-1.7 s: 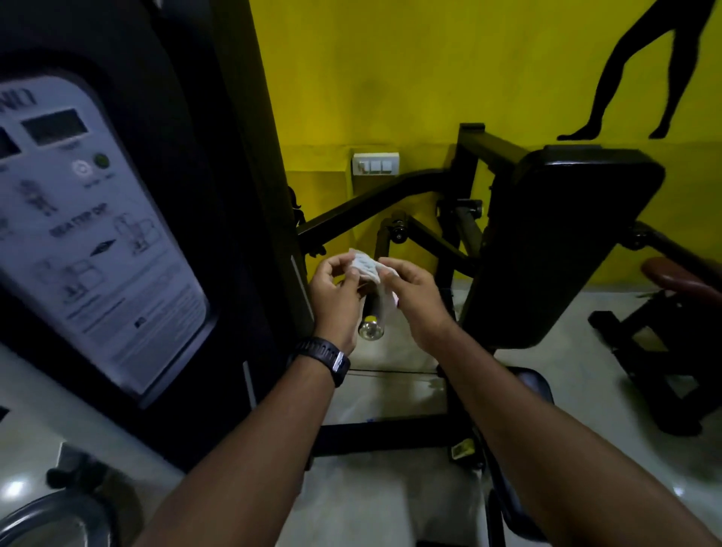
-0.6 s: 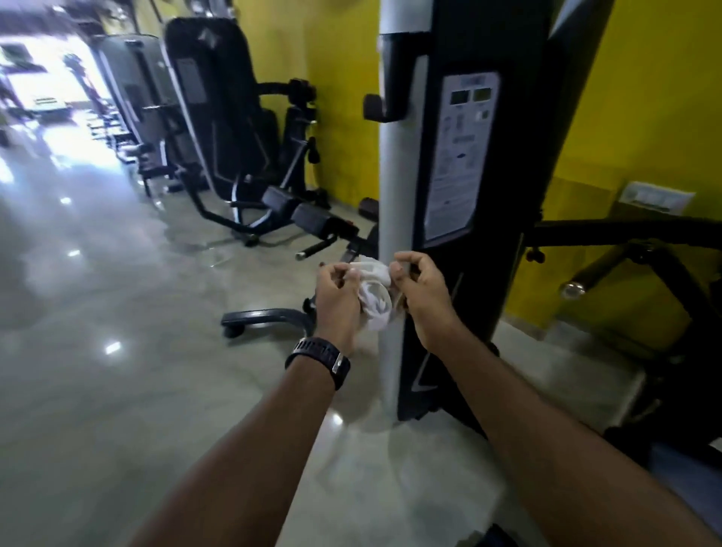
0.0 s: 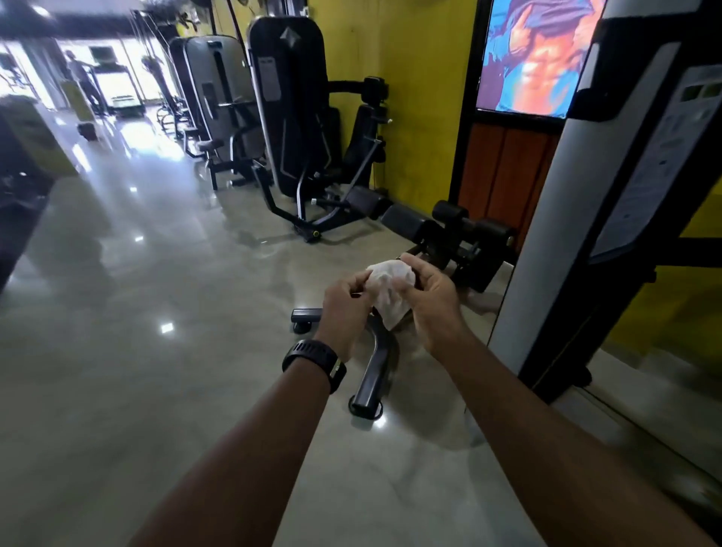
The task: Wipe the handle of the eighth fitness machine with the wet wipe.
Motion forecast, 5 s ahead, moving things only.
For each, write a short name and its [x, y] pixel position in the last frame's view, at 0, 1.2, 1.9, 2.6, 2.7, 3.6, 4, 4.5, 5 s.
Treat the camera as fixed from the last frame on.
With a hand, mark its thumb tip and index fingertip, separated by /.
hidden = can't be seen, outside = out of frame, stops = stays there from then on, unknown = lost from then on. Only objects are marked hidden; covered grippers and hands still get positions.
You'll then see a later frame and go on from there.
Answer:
white wet wipe: [390, 286] [307, 185] [318, 186] [321, 198] [321, 199] [326, 200] [330, 207] [322, 204] [327, 200]
left hand: [381, 280]/[383, 276] [299, 183]/[300, 182] [306, 189]/[307, 185] [310, 197]/[315, 198] stops
right hand: [394, 283]/[401, 260] [311, 183]/[311, 179] [318, 188]/[321, 182] [315, 196]/[317, 202] [315, 198]/[317, 203] [318, 199]/[329, 201] [325, 204]/[326, 209] [328, 207]/[324, 205] [321, 202]/[332, 201]

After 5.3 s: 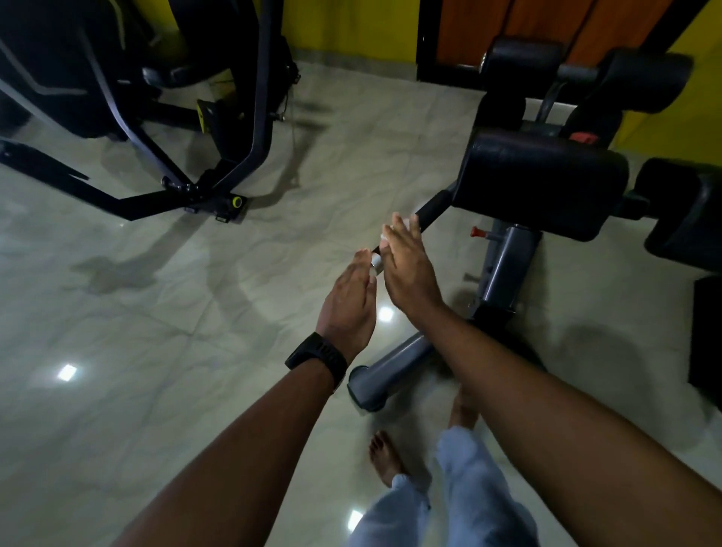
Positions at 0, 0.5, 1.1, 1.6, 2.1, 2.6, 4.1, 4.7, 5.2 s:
white wet wipe: [397, 228] [400, 227] [403, 225] [416, 241] [398, 260] [415, 239] [409, 210] [403, 236] [398, 257]
right hand: [386, 241]/[384, 232] [389, 245]/[391, 255] [394, 233]/[411, 219] [404, 232]/[389, 237] [409, 237]/[390, 239] [402, 248]/[416, 231] [396, 231]/[390, 237] [416, 228]/[403, 232] [412, 231]/[397, 232]

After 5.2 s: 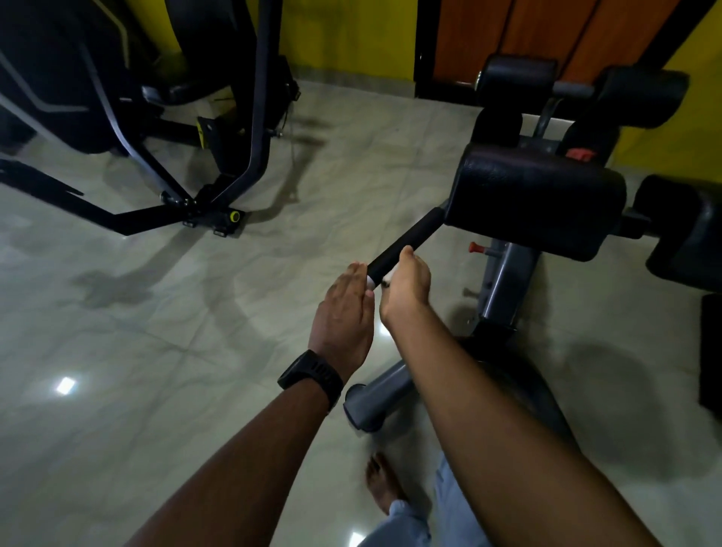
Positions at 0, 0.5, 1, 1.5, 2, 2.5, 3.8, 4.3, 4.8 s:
white wet wipe: [388, 277] [400, 230] [412, 220] [415, 229] [400, 270] [415, 244] [415, 229] [416, 250] [413, 217]
left hand: [367, 286]/[359, 261] [370, 288]/[362, 259] [376, 282]/[366, 254] [377, 278]/[367, 249] [378, 282]/[369, 250] [377, 284]/[368, 250] [383, 273]/[374, 244] stops
right hand: [403, 251]/[388, 251] [387, 243]/[391, 233] [394, 252]/[395, 254] [396, 239]/[415, 219] [420, 238]/[408, 241] [404, 247]/[416, 238] [411, 235]/[429, 218] [430, 229]/[420, 228] [413, 225]/[424, 199]

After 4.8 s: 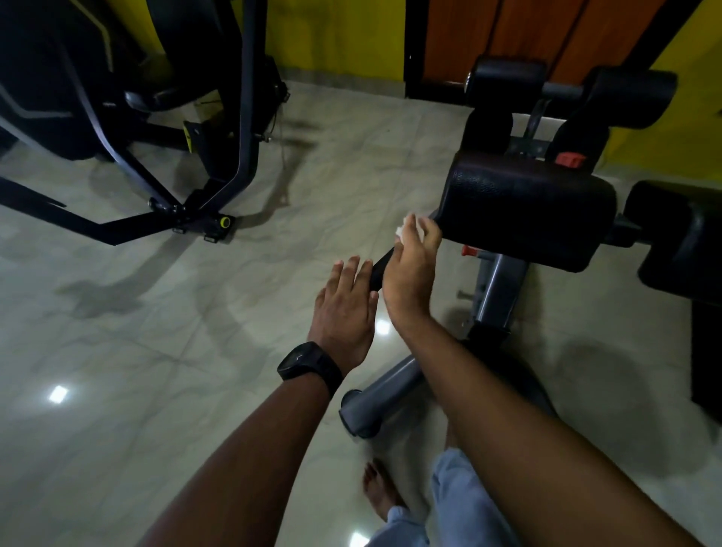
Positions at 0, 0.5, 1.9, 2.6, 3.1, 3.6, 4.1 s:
white wet wipe: [403, 230] [398, 232] [404, 269] [416, 214] [416, 242] [396, 271] [408, 234]
right hand: [403, 238]/[413, 211] [398, 242]/[398, 233] [411, 256]/[399, 250] [406, 245]/[404, 237] [411, 251]/[411, 241] [409, 260]/[391, 250] [402, 254]/[407, 232]

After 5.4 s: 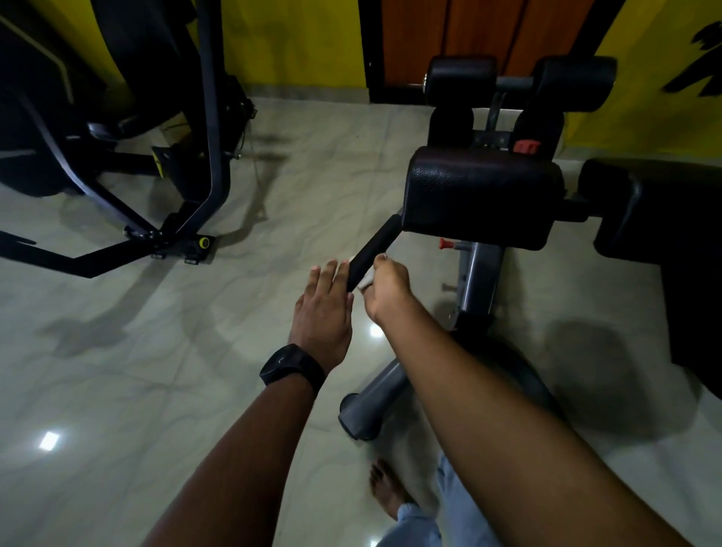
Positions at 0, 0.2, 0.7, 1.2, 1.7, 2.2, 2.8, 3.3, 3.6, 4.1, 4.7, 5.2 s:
white wet wipe: [369, 282] [365, 276] [361, 282] [368, 244] [354, 253] [347, 258] [364, 266] [345, 301] [350, 299] [351, 292] [346, 265] [352, 265]
left hand: [346, 293]/[341, 260] [346, 295]/[341, 259] [343, 299]/[338, 263] [343, 298]/[333, 266] [340, 297]/[326, 264] [336, 300]/[320, 271] [333, 310]/[320, 274] [331, 307]/[322, 274] [333, 304]/[322, 273] [334, 303]/[322, 273] [333, 307]/[323, 275] [334, 301]/[324, 275]
right hand: [374, 258]/[364, 256] [374, 266]/[353, 261] [364, 264]/[361, 258] [357, 271]/[355, 249] [356, 269]/[349, 255] [337, 283]/[334, 281] [350, 278]/[369, 258] [356, 278]/[344, 280] [363, 270]/[350, 273] [359, 275]/[342, 276] [346, 274]/[346, 258] [359, 270]/[354, 265]

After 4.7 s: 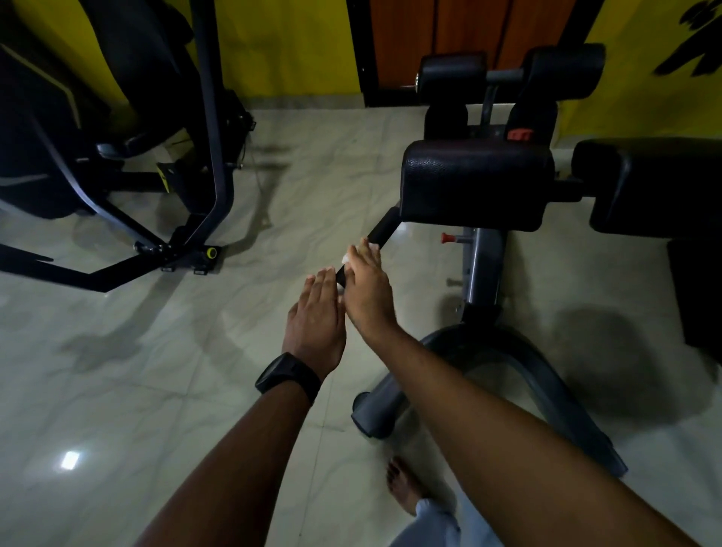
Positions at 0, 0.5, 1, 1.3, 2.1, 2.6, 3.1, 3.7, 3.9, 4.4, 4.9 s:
white wet wipe: [349, 257] [354, 257] [360, 242] [357, 246] [343, 253] [366, 246] [374, 257] [371, 262] [354, 292] [356, 281] [361, 278]
right hand: [349, 266]/[348, 250] [361, 261]/[356, 256] [351, 269]/[343, 258] [348, 272]/[345, 258] [347, 265]/[344, 261] [353, 263]/[365, 240] [371, 259]/[362, 255] [369, 262]/[361, 258] [369, 261]/[362, 254] [365, 265]/[347, 263] [366, 268]/[360, 271]

